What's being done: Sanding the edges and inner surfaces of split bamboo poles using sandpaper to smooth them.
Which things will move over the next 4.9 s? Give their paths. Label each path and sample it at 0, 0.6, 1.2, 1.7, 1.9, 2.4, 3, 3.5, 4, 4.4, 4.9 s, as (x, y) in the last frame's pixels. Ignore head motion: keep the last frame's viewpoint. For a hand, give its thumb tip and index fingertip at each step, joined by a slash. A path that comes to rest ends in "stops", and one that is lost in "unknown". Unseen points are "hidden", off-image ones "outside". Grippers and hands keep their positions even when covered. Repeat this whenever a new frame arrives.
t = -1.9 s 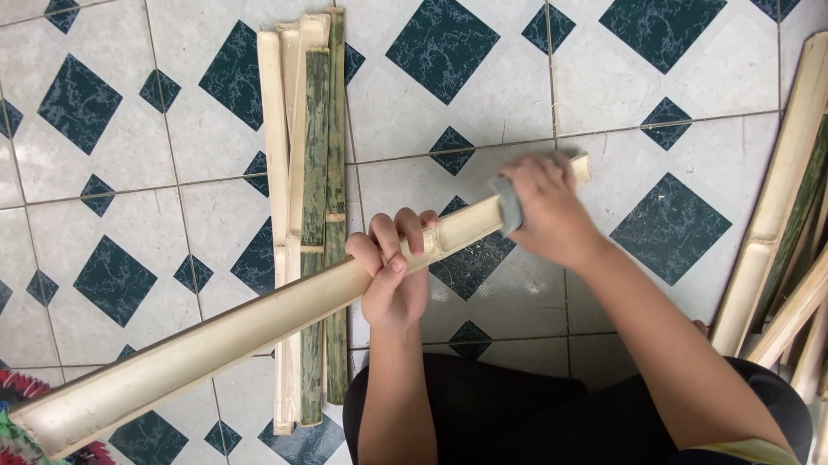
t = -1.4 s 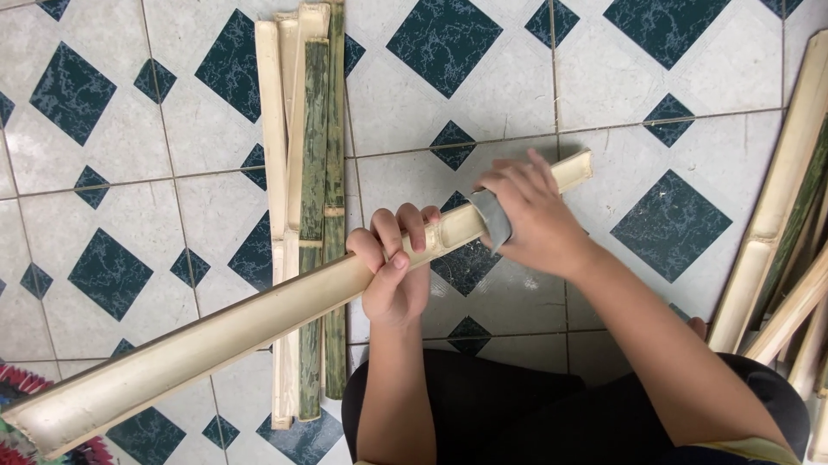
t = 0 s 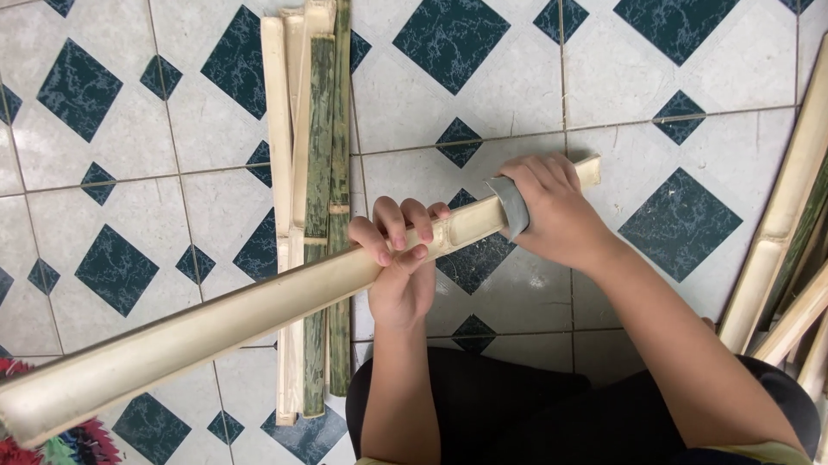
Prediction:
pale split bamboo pole: (336, 278) (335, 277) (337, 277) (336, 282) (335, 282) (338, 278) (336, 276) (337, 276) (336, 278) (335, 283) (337, 302)
gray folded sandpaper: (514, 205) (531, 188) (529, 190) (520, 198) (517, 200) (528, 189) (528, 190) (522, 194) (519, 197) (524, 194) (508, 200)
left hand: (426, 246)/(387, 265) (427, 247)/(387, 264) (426, 246)/(385, 264) (428, 246)/(388, 263) (427, 246)/(389, 268) (424, 246)/(388, 270) (421, 243)/(384, 264) (420, 241)/(382, 262) (421, 242)/(380, 262) (420, 248)/(390, 276) (432, 270)/(397, 299)
right hand: (508, 227)/(501, 171) (520, 215)/(519, 161) (518, 217)/(514, 161) (521, 216)/(508, 166) (515, 221)/(507, 168) (518, 219)/(516, 160) (519, 216)/(514, 160) (514, 215)/(508, 162) (511, 218)/(504, 164) (509, 216)/(505, 161) (488, 212)/(494, 172)

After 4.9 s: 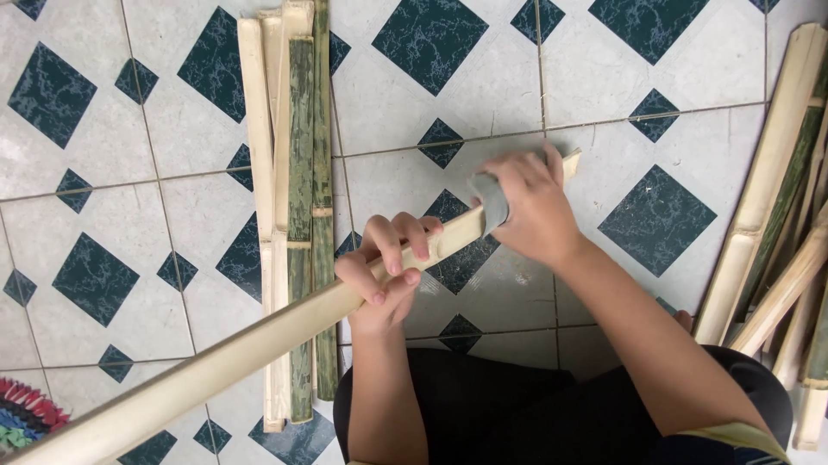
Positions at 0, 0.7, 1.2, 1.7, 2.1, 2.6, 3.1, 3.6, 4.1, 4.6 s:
pale split bamboo pole: (323, 307) (332, 323) (321, 306) (348, 313) (352, 311) (350, 307) (339, 307) (335, 308) (344, 310) (345, 281)
gray folded sandpaper: (493, 201) (477, 235) (481, 233) (531, 179) (531, 181) (508, 192) (527, 180) (507, 192) (512, 207) (498, 198)
left hand: (418, 273)/(383, 303) (418, 286)/(393, 320) (394, 277)/(391, 300) (424, 275)/(422, 300) (436, 269)/(423, 300) (438, 263)/(416, 292) (434, 259)/(410, 288) (432, 259)/(405, 287) (432, 279)/(410, 304) (387, 244)/(405, 235)
right hand: (474, 213)/(479, 174) (450, 233)/(460, 212) (469, 226)/(472, 209) (502, 185)/(516, 167) (503, 181)/(514, 162) (494, 192)/(495, 159) (520, 204)/(510, 155) (508, 211)/(495, 160) (501, 208)/(497, 183) (496, 193)/(485, 175)

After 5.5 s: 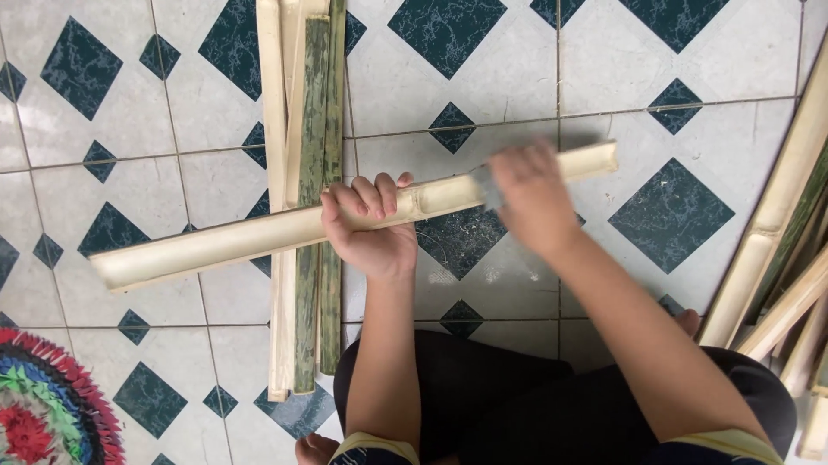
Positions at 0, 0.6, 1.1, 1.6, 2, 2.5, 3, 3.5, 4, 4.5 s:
pale split bamboo pole: (349, 217) (317, 226) (300, 220) (302, 210) (328, 211) (357, 210) (301, 219) (325, 227) (350, 227) (351, 222)
gray folded sandpaper: (488, 185) (482, 177) (461, 186) (422, 190) (444, 182) (455, 179) (492, 161) (465, 172) (486, 151) (477, 159)
left hand: (314, 193)/(356, 222) (294, 202)/(329, 228) (285, 196)/(315, 220) (282, 188)/(309, 209) (307, 185)/(333, 209) (395, 174)/(399, 165) (300, 187)/(319, 180) (338, 193)/(356, 196) (375, 190)/(367, 197) (385, 194)/(352, 186)
right hand: (506, 200)/(489, 161) (462, 203)/(473, 141) (451, 203)/(468, 147) (405, 219)/(398, 169) (423, 206)/(416, 163) (449, 206)/(444, 154) (476, 183)/(470, 136) (463, 201)/(448, 155) (467, 191)/(453, 146) (462, 205)/(440, 168)

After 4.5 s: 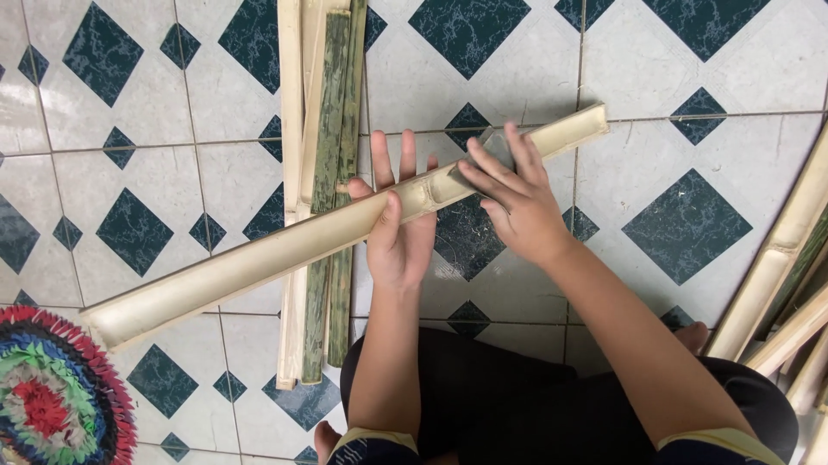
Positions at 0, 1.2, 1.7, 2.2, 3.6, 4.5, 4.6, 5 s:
pale split bamboo pole: (358, 221) (374, 241) (378, 239) (377, 248) (378, 246) (400, 238) (402, 236) (407, 229)
gray folded sandpaper: (489, 161) (469, 182) (474, 181) (488, 169) (485, 173) (548, 148) (554, 146) (515, 202)
left hand: (394, 194)/(361, 185) (407, 205)/(400, 231) (413, 207)/(411, 236) (422, 212)/(417, 243) (434, 211)/(423, 244) (453, 198)/(458, 178) (455, 197)/(461, 176) (457, 191)/(459, 161)
right hand: (471, 207)/(451, 169) (456, 209)/(438, 180) (464, 200)/(449, 172) (475, 185)/(462, 155) (470, 191)/(459, 156) (557, 161)/(544, 133) (549, 160)/(546, 135) (510, 182)/(507, 170)

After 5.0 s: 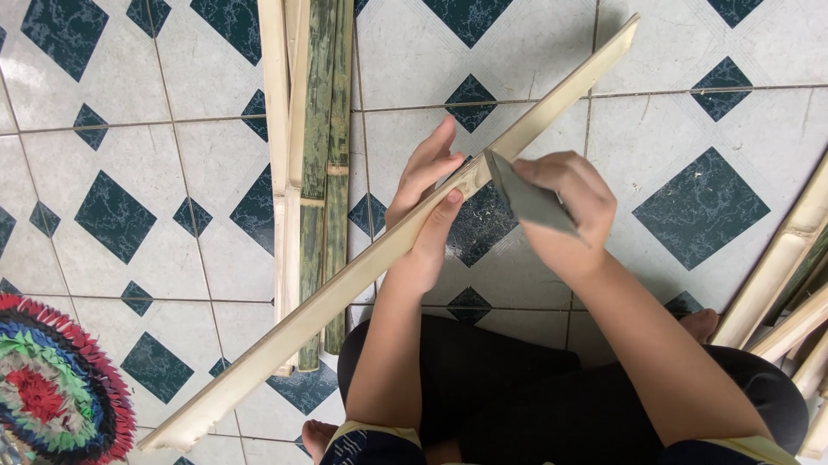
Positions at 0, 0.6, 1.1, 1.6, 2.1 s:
gray folded sandpaper: (527, 199) (492, 216) (488, 212) stops
left hand: (461, 190)/(464, 154) (449, 187)/(439, 135) stops
right hand: (522, 176)/(518, 161) (509, 184)/(504, 184) (502, 190)/(476, 178) (494, 201)/(464, 191) (493, 200)/(469, 189)

